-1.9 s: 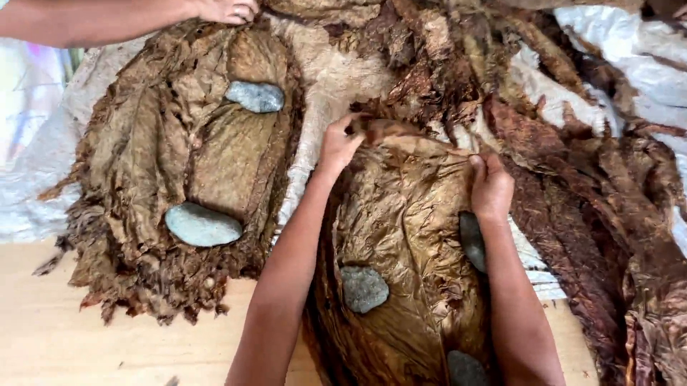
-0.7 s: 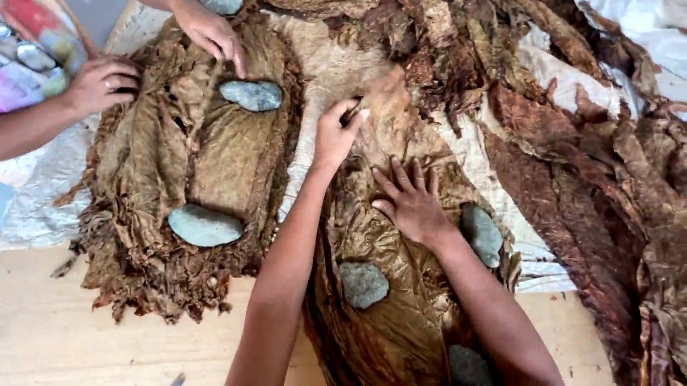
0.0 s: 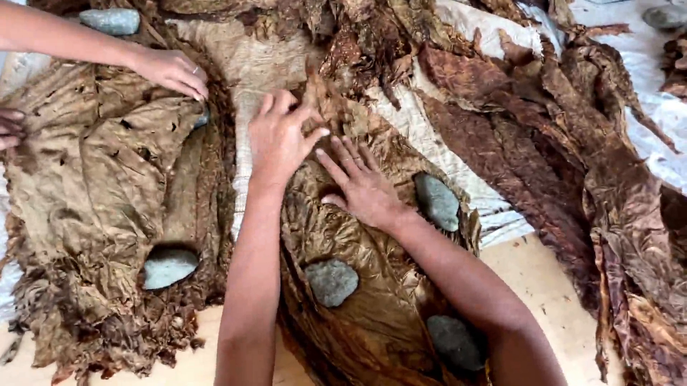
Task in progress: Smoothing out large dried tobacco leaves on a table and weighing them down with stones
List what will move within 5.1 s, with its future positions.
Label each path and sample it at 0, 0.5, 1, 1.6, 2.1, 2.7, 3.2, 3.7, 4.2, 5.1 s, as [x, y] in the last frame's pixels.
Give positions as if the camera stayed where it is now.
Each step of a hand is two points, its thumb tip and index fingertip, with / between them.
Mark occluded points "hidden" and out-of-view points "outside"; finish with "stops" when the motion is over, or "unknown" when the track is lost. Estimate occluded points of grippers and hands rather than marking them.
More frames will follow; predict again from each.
large dried tobacco leaf: [370, 247] [369, 245] [372, 246] [363, 236] [366, 234] [372, 234] [368, 231] [368, 231] [365, 234] [360, 261]
smooth oval gray stone: hidden hidden hidden hidden hidden hidden [317, 111] [321, 125] [318, 120] [318, 120]
left hand: [323, 131]/[312, 115] [306, 117]/[276, 102] [313, 120]/[313, 103] [321, 120]/[327, 111] [261, 87]/[266, 75] [309, 118]/[302, 97] [309, 119]/[300, 94] [324, 140]/[312, 124] [288, 125]/[297, 115] [269, 235]/[267, 235]
right hand: [321, 201]/[319, 152] [317, 196]/[319, 159] [315, 200]/[321, 149] [315, 200]/[323, 153] [315, 199]/[331, 149] [320, 196]/[323, 161] [319, 193]/[330, 153] [329, 192]/[335, 170] [324, 187]/[342, 144] [338, 240]/[349, 198]

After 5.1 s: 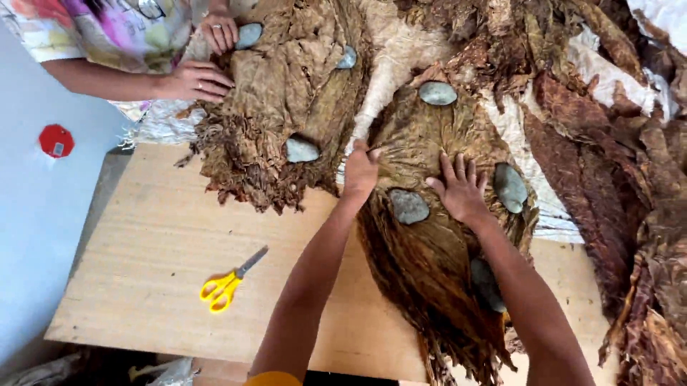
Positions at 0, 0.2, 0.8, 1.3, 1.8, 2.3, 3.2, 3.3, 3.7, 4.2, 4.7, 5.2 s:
left hand: [381, 152]/[375, 154] [375, 153]/[368, 156] [375, 154]/[370, 156] [375, 154]/[371, 156] [386, 154]/[385, 153] [373, 156]/[374, 141] [399, 152]/[405, 133] [401, 153]/[406, 129] [399, 166]/[404, 151] [403, 170]/[407, 153] [360, 143]/[370, 131] [390, 184]/[397, 170]
right hand: [426, 178]/[443, 155] [423, 172]/[442, 151] [448, 121]/[463, 109] [479, 116]/[503, 118] [444, 122]/[470, 110] [422, 127]/[427, 106] [385, 179]/[383, 167] [397, 174]/[389, 169] [448, 126]/[459, 112] [464, 115]/[485, 103] [449, 145]/[462, 128] [393, 226]/[400, 191]

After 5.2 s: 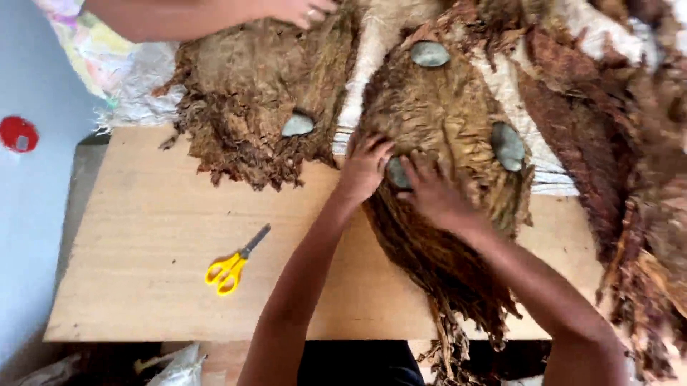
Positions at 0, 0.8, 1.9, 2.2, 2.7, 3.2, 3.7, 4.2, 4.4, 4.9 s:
rough speckled gray stone: [401, 173] [404, 176] [414, 131] [392, 142] stops
left hand: [386, 151]/[392, 137] [376, 177]/[367, 161] [377, 171]/[372, 167] [375, 171]/[371, 168] [378, 170]/[375, 164] [382, 170]/[386, 146] [401, 186]/[386, 147] [408, 211]/[397, 154] [406, 211]/[403, 164] [406, 211]/[404, 165]
right hand: [395, 191]/[398, 156] [400, 192]/[396, 164] [403, 144]/[416, 128] [389, 167]/[390, 146] [402, 199]/[405, 197] [372, 226]/[372, 193] [468, 148]/[474, 138] [448, 132]/[452, 107] [432, 116]/[443, 97] [424, 94]/[436, 78]

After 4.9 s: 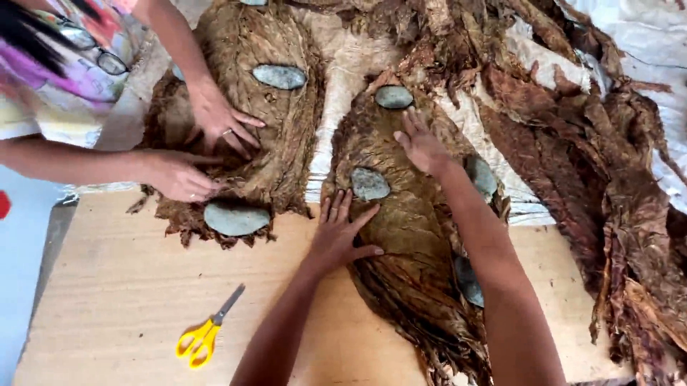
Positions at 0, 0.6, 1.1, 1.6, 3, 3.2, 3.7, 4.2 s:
left hand: [385, 254]/[379, 206] [381, 235]/[376, 203] [381, 234]/[377, 204] [381, 232]/[378, 204] [380, 229]/[377, 203] [380, 229]/[377, 203] [381, 230]/[378, 203] [419, 210]/[431, 182]
right hand: [392, 134]/[403, 116] [367, 153]/[385, 126] [370, 150]/[388, 129] [383, 171]/[396, 149] [407, 214]/[398, 191] [408, 214]/[399, 192] [405, 217]/[398, 195] [403, 218]/[399, 198]

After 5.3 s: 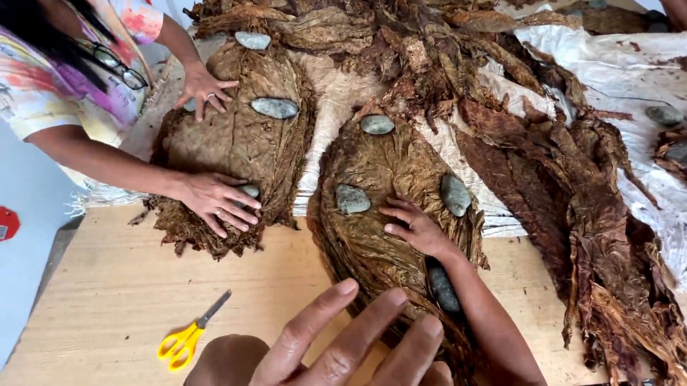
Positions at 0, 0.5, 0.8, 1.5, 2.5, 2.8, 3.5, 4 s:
left hand: [441, 367]/[438, 328] [434, 359]/[475, 343] [467, 345]/[469, 326] [387, 246]/[376, 220] [377, 235]/[363, 202] [373, 238]/[360, 204] [372, 239]/[366, 210] [372, 239]/[366, 211]
right hand: [386, 229]/[379, 209] [385, 230]/[378, 210] [386, 229]/[378, 209] [378, 240]/[372, 205] [428, 195]/[438, 175] [434, 199]/[448, 178] [436, 188]/[451, 178] [435, 188]/[450, 176]

